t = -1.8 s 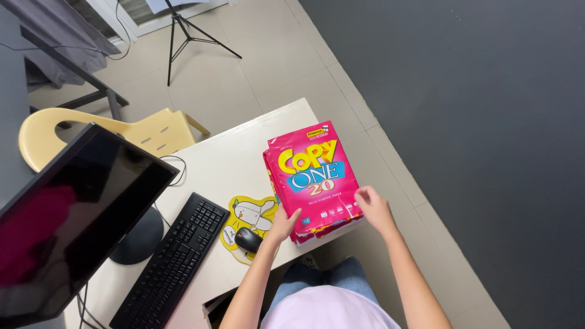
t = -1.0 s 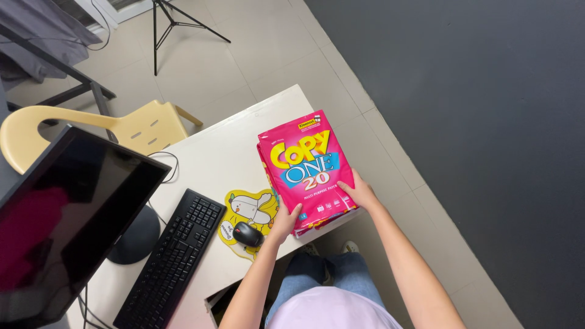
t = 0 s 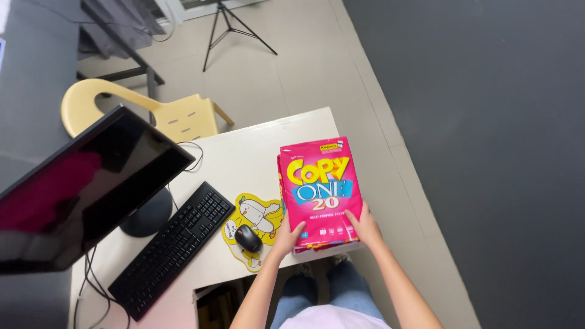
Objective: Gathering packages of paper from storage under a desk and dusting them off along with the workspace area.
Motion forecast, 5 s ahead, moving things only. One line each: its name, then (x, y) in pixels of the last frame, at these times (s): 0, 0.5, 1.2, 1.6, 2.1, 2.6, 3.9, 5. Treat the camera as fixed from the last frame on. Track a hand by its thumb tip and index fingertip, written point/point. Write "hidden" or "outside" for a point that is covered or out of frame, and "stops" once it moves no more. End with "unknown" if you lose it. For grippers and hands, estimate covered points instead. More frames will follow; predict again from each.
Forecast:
left hand: (305, 222)/(294, 206) (306, 255)/(288, 244) outside outside outside outside unknown
right hand: (347, 211)/(361, 199) (338, 244)/(330, 214) outside outside outside outside unknown

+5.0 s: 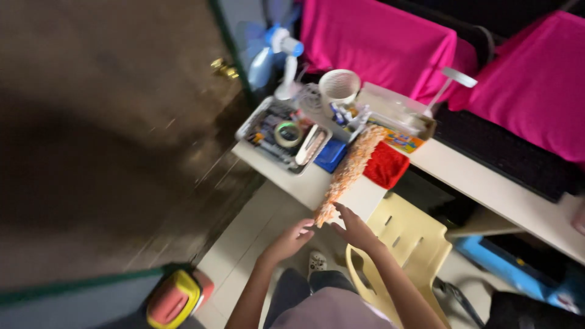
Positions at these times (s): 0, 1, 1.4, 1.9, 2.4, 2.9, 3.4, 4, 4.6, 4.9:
orange and white fluffy duster: (351, 174) (372, 178) (376, 183) (378, 204) (385, 269) outside outside outside outside outside
left hand: (312, 234)/(314, 223) (352, 203)/(355, 202) (352, 213)/(360, 203) (354, 216)/(360, 213) (356, 269)/(368, 269) outside outside outside outside outside
right hand: (332, 226)/(335, 202) (356, 198)/(360, 196) (356, 208)/(370, 202) (357, 230)/(369, 222) (364, 280)/(370, 284) outside outside outside outside outside

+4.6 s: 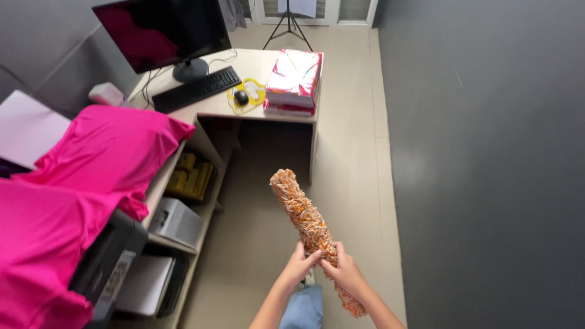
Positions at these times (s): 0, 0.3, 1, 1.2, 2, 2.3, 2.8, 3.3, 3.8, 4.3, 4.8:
orange and white fluffy duster: (314, 236) (305, 169) (269, 67) (258, 66) (268, 56) (290, 51) (342, 49) (341, 34) (301, 22) (271, 30) (250, 47)
left hand: (320, 251)/(312, 236) (315, 182)/(300, 167) (273, 75)/(263, 66) (261, 72)/(251, 65) (268, 57)/(262, 53) (293, 56)/(284, 49) (345, 59)/(337, 55) (345, 46)/(337, 44) (309, 27)/(300, 28) (284, 33)/(276, 39) (260, 59)/(255, 61)
right hand: (322, 261)/(330, 247) (309, 195)/(317, 178) (281, 80)/(278, 71) (276, 75)/(274, 68) (267, 67)/(275, 67) (295, 66)/(299, 62) (354, 58)/(353, 53) (356, 42)/(355, 33) (320, 29)/(316, 23) (294, 23)/(287, 21) (266, 42)/(260, 40)

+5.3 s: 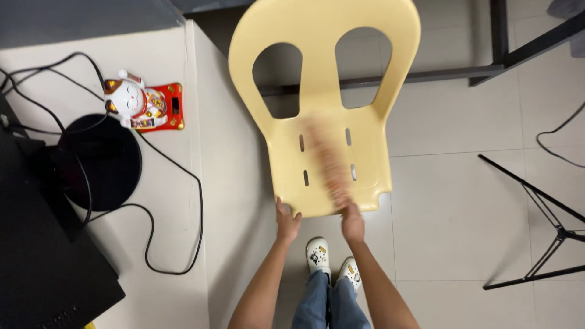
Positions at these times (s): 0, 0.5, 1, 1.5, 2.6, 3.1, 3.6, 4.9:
orange and white fluffy duster: (329, 166) (329, 184) (283, 216) (266, 311) outside outside (44, 301) outside
left hand: (300, 213)/(276, 198) (302, 211)/(277, 196) (298, 246)/(283, 232) outside outside outside outside outside
right hand: (345, 212)/(346, 201) (338, 239)/(342, 223) (321, 263)/(314, 245) outside outside outside outside outside

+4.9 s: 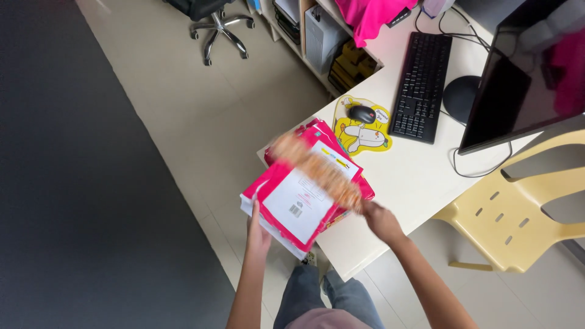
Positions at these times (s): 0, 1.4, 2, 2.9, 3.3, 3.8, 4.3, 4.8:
pink Copy One paper ream with blue band: (302, 194) (398, 225) (556, 277) (539, 210) (514, 210) (536, 222) stops
orange and white fluffy duster: (320, 174) (365, 166) (365, 166) (365, 166) (365, 166) (365, 166) (368, 157) (362, 148)
left hand: (255, 202)/(262, 193) (400, 262)/(409, 216) (568, 314)/outside (530, 236)/(547, 235) (500, 237)/(513, 236) (515, 238)/(526, 227) (410, 213)/(407, 194) (322, 200)/(307, 195)
right hand: (362, 213)/(359, 205) (465, 227)/(415, 206) outside/(564, 294) (544, 229)/(534, 221) (517, 231)/(518, 232) (509, 240)/(506, 231) (409, 211)/(420, 194) (388, 197)/(393, 184)

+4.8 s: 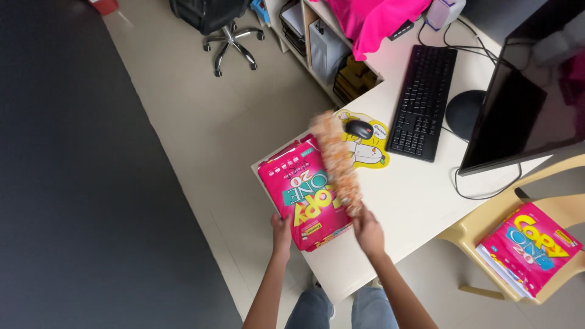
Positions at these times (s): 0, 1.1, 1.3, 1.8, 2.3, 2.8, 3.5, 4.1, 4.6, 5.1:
pink Copy One paper ream with teal band: (306, 192) (312, 197) (314, 200) (315, 198) (312, 208) (301, 227) (295, 233) (305, 224) (368, 234) (379, 250)
orange and white fluffy duster: (338, 164) (333, 135) (331, 140) (372, 134) (405, 149) (325, 171) (277, 240) (357, 188) (390, 217) (390, 217)
left hand: (291, 217)/(277, 211) (276, 188)/(281, 189) (283, 192)/(285, 193) (286, 191)/(278, 183) (285, 224)/(275, 200) (271, 241)/(286, 228) (261, 261)/(270, 247) (284, 251)/(275, 236) (359, 294)/(348, 253) (385, 321)/(403, 282)
right hand: (355, 218)/(361, 205) (343, 181)/(347, 170) (336, 178)/(338, 178) (356, 176)/(356, 165) (366, 205)/(367, 188) (351, 236)/(348, 229) (334, 267)/(325, 257) (352, 226)/(364, 207) (361, 254)/(364, 230) (408, 273)/(400, 262)

